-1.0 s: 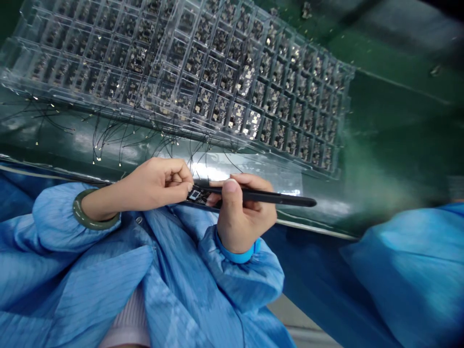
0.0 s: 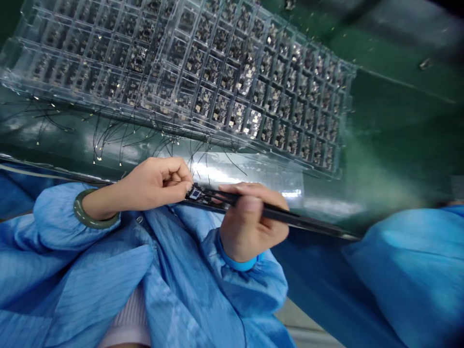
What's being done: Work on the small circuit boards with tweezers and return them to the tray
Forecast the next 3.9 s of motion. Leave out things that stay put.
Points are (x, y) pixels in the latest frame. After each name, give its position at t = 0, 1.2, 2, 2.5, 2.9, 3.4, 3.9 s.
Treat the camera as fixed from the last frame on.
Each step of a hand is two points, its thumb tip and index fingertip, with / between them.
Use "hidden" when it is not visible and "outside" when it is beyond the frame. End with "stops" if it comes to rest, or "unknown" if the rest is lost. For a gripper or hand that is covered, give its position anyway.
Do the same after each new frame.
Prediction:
black tweezers: (271, 212) (239, 193) (236, 210) (233, 214) (239, 212) (182, 116) hidden
small black circuit board: (196, 194) (203, 180) (206, 193) (203, 201) (202, 194) hidden hidden
left hand: (189, 186)/(185, 189) (200, 172)/(186, 177) (204, 181)/(202, 188) (201, 190)/(195, 197) (194, 181)/(202, 180) (190, 161)/(196, 160) (184, 162)/(194, 161)
right hand: (246, 189)/(236, 189) (211, 180)/(209, 181) (215, 194)/(211, 200) (211, 202)/(209, 211) (220, 193)/(214, 200) (180, 105)/(182, 97) (195, 113)/(192, 95)

